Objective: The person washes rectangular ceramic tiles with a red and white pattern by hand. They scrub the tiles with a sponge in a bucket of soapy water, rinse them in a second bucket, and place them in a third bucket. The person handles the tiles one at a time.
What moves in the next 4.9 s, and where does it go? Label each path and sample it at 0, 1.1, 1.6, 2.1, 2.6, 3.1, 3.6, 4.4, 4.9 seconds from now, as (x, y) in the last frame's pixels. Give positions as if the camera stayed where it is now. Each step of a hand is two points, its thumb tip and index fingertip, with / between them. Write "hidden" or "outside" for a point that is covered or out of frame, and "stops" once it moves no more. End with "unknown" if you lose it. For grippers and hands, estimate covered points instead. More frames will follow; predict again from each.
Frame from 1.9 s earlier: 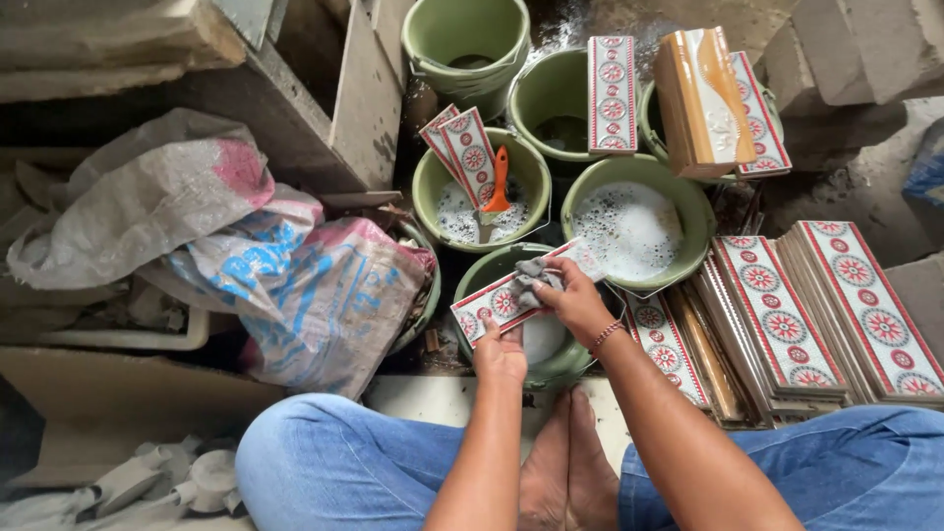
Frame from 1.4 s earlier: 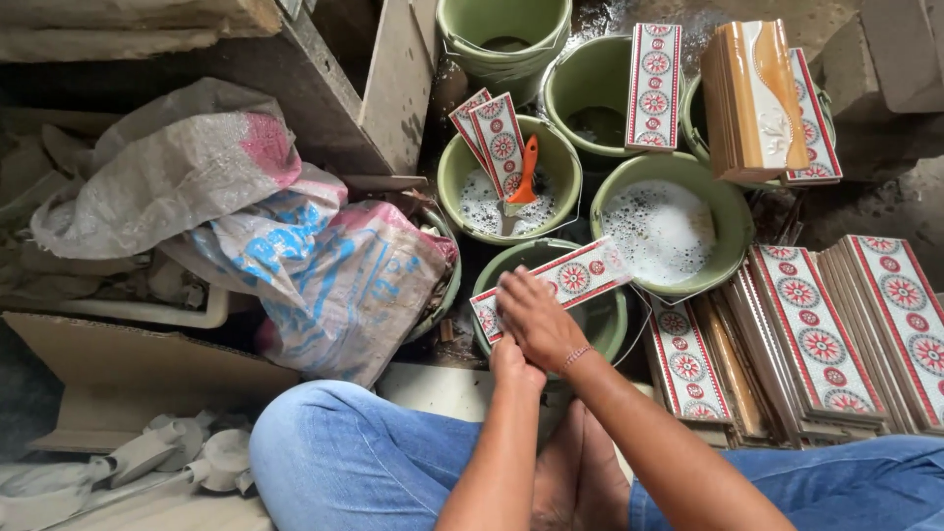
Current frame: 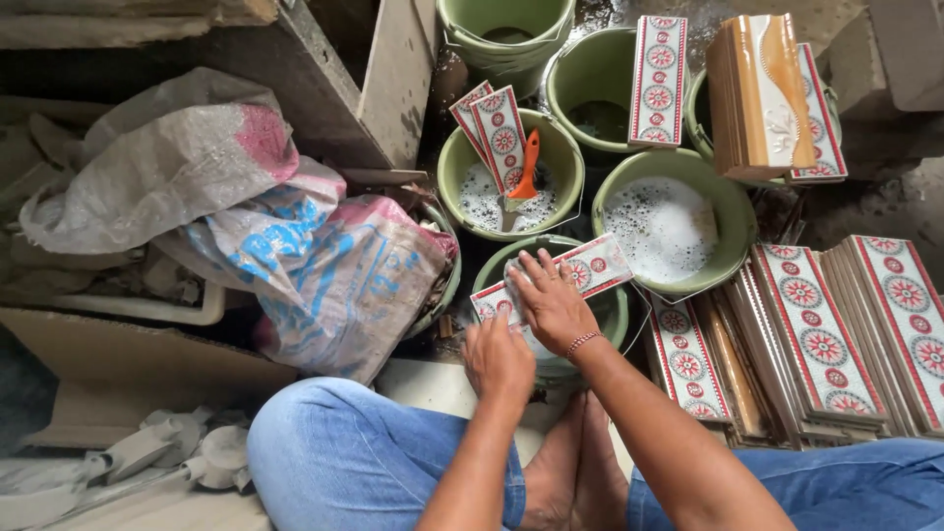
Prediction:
gray scrubbing sponge: (521, 288) (535, 276) (529, 266) (508, 304) (563, 260) (529, 268) (514, 274) (582, 247) (579, 243)
left hand: (517, 332)/(509, 311) (499, 340)/(482, 291) (500, 338)/(480, 276) (501, 340)/(485, 291) stops
right hand: (522, 303)/(508, 271) (531, 306)/(523, 283) (527, 289)/(522, 256) (515, 327)/(503, 300) (544, 287)/(553, 257) (521, 289)/(514, 261) (505, 303)/(497, 272) (568, 280)/(564, 247) (567, 273)/(561, 243)

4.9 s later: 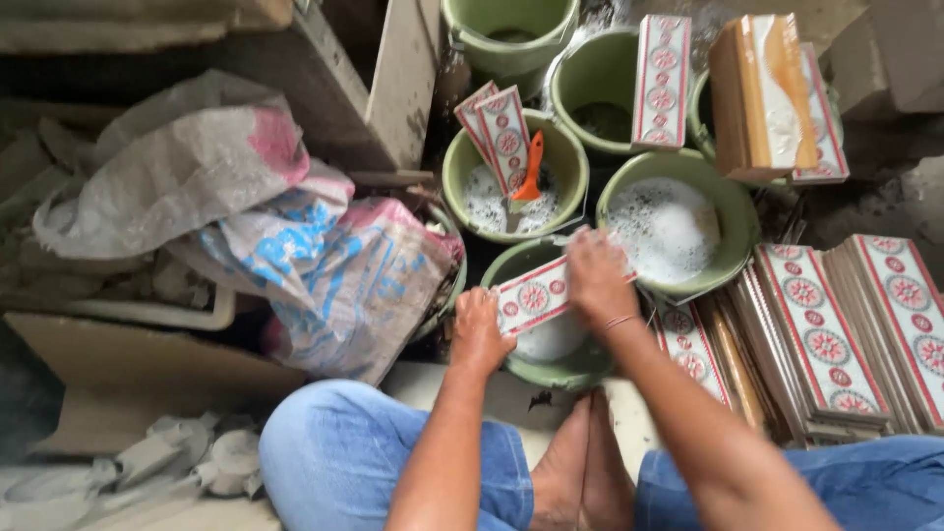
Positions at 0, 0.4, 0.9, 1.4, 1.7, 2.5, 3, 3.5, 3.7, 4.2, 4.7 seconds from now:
gray scrubbing sponge: (586, 242) (613, 251) (624, 249) (622, 244) (562, 295) (512, 289) (510, 293) (508, 298) (599, 267) (613, 250) (616, 250)
right hand: (574, 272)/(567, 242) (602, 280)/(598, 249) (607, 275)/(610, 241) (602, 265)/(611, 235) (568, 322)/(547, 294) (512, 325)/(501, 289) (513, 327)/(496, 297) (513, 329)/(496, 300) (595, 297)/(583, 265) (597, 283)/(594, 247) (602, 278)/(600, 243)

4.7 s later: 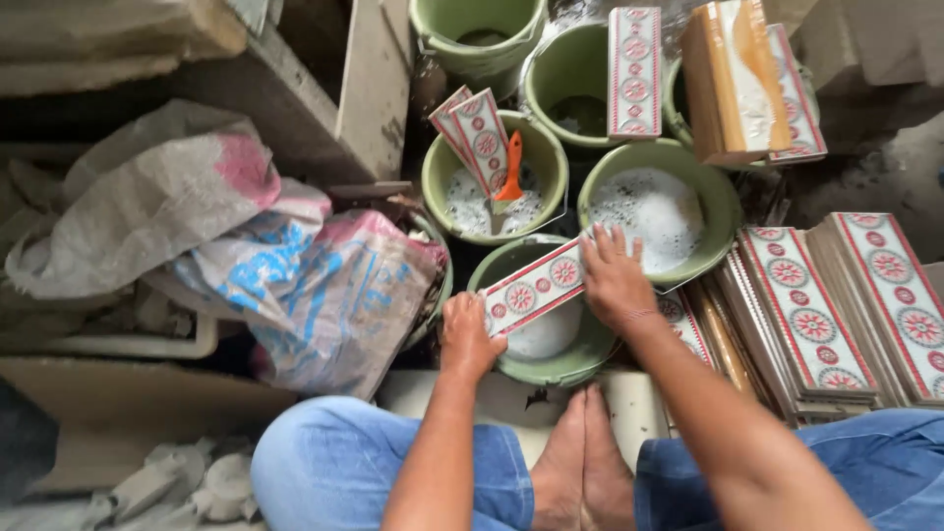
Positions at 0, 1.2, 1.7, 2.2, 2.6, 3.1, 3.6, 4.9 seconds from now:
red and white patterned tile: (543, 285) (540, 283) (542, 284) (542, 285) (542, 283) (551, 283) (517, 275) (523, 275)
gray scrubbing sponge: (599, 245) (504, 312) (503, 309) (519, 273) (515, 298) (654, 244) (672, 220) (549, 322)
left hand: (499, 340)/(482, 303) (493, 341)/(478, 305) (495, 343)/(481, 309) (495, 343)/(479, 306) (497, 342)/(479, 306) (545, 291)/(524, 262) (516, 293)/(495, 291) (519, 307)/(505, 277)
right hand: (587, 274)/(583, 239) (514, 332)/(491, 311) (508, 335)/(490, 312) (515, 302)/(500, 276) (509, 320)/(500, 293) (659, 240)/(657, 221) (692, 185)/(676, 197) (538, 310)/(528, 302)

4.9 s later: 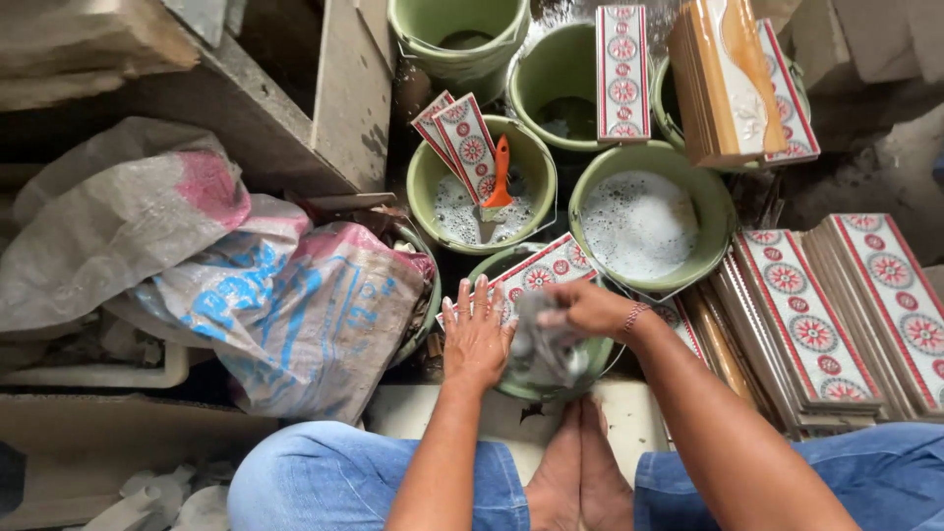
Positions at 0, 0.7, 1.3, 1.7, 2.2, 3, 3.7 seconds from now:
red and white patterned tile: (518, 286) (520, 294) (520, 291) (517, 293) (519, 292) (517, 294) (583, 250)
gray scrubbing sponge: (546, 336) (568, 271) (523, 267) (518, 271) (528, 290) (582, 277) hidden
left hand: (514, 321)/(499, 289) (492, 329)/(486, 298) (491, 334)/(482, 296) (486, 344)/(482, 296) (487, 342)/(481, 296) (490, 343)/(482, 299) (554, 289)/(578, 247)
right hand: (534, 324)/(524, 315) (561, 288)/(553, 256) (503, 294)/(503, 259) (501, 296)/(499, 261) (505, 314)/(510, 280) (574, 297)/(570, 268) (539, 346)/(528, 338)

